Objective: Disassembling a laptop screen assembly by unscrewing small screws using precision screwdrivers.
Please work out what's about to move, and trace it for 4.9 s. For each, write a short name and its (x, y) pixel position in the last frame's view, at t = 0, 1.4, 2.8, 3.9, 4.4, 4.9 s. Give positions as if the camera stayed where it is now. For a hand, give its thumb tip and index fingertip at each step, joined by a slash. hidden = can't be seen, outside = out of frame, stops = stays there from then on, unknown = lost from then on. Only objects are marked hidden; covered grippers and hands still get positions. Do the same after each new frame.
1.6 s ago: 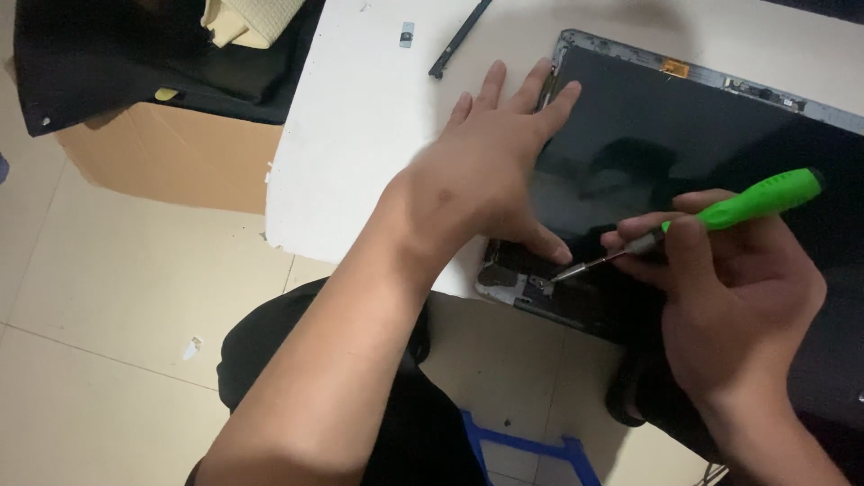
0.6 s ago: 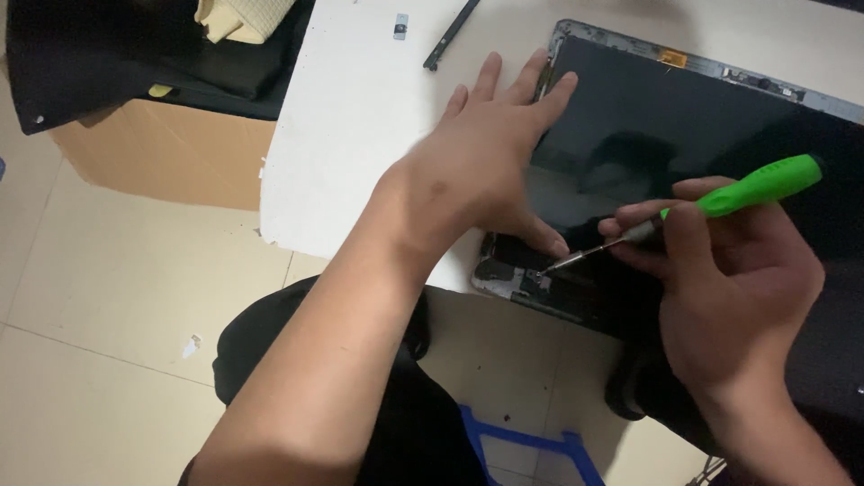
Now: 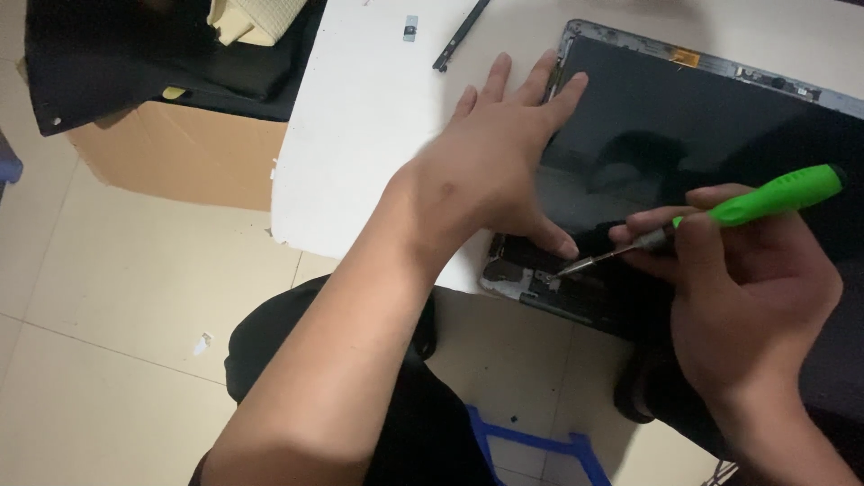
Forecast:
green-handled precision screwdriver: (710, 217) (634, 256) (649, 256) (617, 241) (605, 256) (606, 238)
left hand: (567, 258)/(581, 73) (554, 257)/(582, 78) (742, 318)/(736, 266) (650, 269)/(737, 224) (655, 283)/(755, 259) (715, 262)/(737, 207)
right hand: (692, 206)/(686, 200) (593, 286)/(572, 266) (582, 282)/(583, 261) (572, 273)/(564, 246) (559, 285)/(567, 246) (551, 288)/(552, 248)

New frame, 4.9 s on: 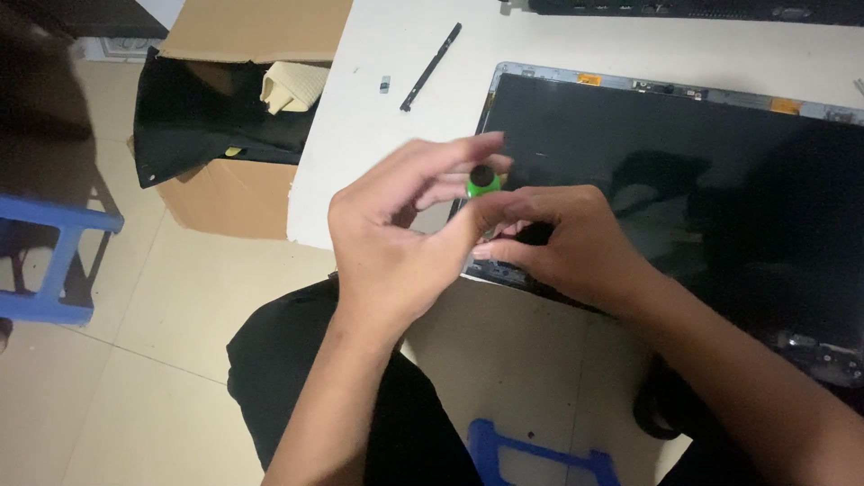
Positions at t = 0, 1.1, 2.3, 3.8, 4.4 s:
green-handled precision screwdriver: (482, 197) (487, 217) (495, 188) (512, 181) (510, 212)
left hand: (506, 188)/(499, 150) (474, 188)/(517, 170) (450, 169)/(464, 121) (472, 254)/(468, 181) (523, 223)/(512, 164)
right hand: (480, 252)/(473, 220) (484, 254)/(483, 251) (483, 240)/(480, 235) (495, 230)/(485, 224) (513, 236)/(496, 245)

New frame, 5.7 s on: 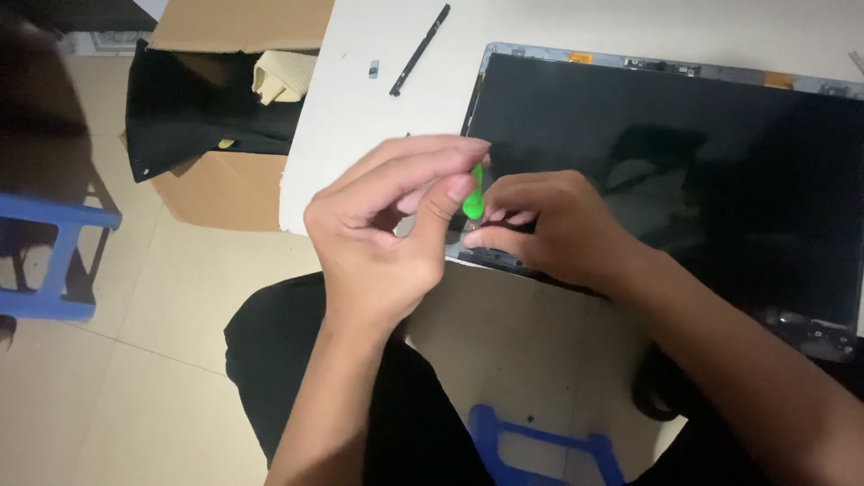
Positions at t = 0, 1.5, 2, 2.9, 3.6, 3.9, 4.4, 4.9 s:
green-handled precision screwdriver: (473, 204) (464, 201) (451, 201) (468, 202) (461, 209) (464, 199) (460, 205) (468, 194)
left hand: (466, 174)/(477, 163) (479, 164)/(460, 140) (439, 172)/(440, 149) (447, 180)/(478, 163) (450, 182)/(479, 165) (450, 178)/(483, 158) (462, 176)/(460, 163) (484, 184)/(499, 165)
right hand: (467, 246)/(491, 232) (464, 236)/(467, 235) (473, 236)/(473, 233) (477, 229)/(480, 233) (477, 232)/(474, 231) (473, 234)/(493, 228) (476, 234)/(472, 223) (480, 230)/(488, 232)

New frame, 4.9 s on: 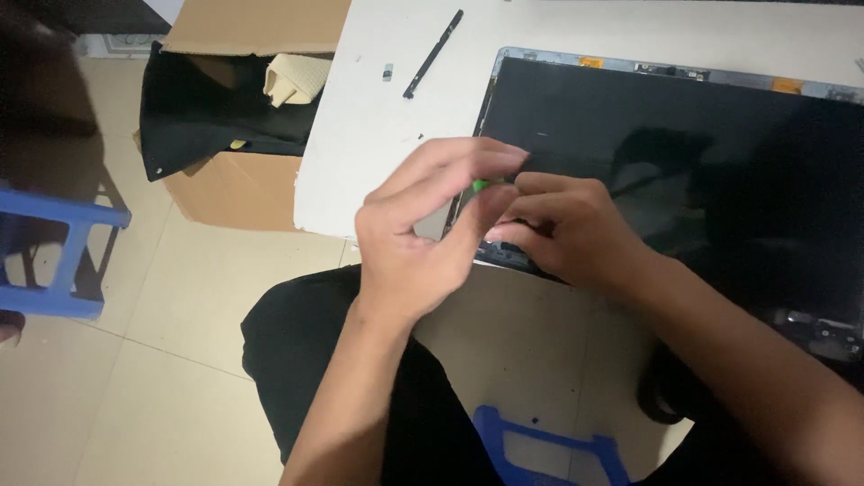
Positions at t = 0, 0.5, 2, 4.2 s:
green-handled precision screwdriver: (482, 192) (489, 204) (478, 207) outside
laptop screen assembly: (670, 193) (670, 193) (670, 193) (626, 142)
left hand: (501, 181)/(517, 162) (489, 171)/(515, 164) (486, 187)/(476, 172) (828, 290)/outside
right hand: (491, 229)/(499, 230) (485, 234)/(501, 227) (487, 234)/(494, 225) outside

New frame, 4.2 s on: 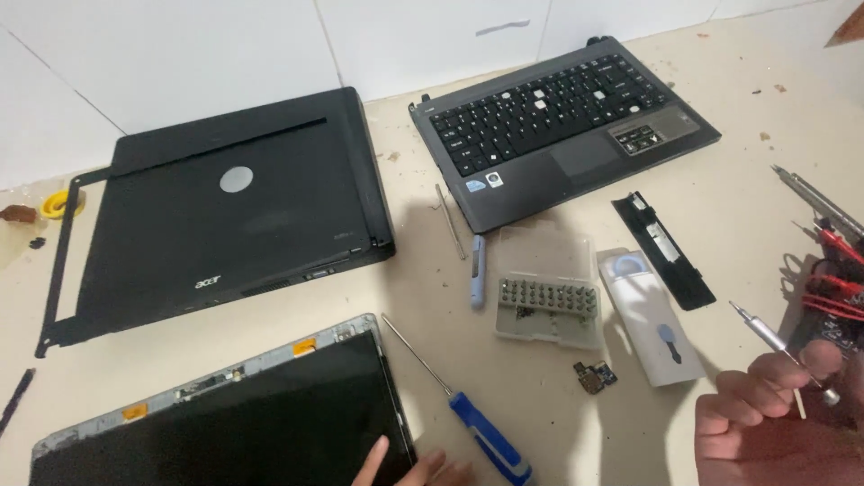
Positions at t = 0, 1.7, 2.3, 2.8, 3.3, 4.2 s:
green-handled precision screwdriver: (810, 375) hidden hidden hidden outside outside
laptop screen assembly: (236, 452) outside stops
left hand: outside/(478, 468) (531, 326)/(542, 302) (526, 308)/(536, 282) outside outside outside

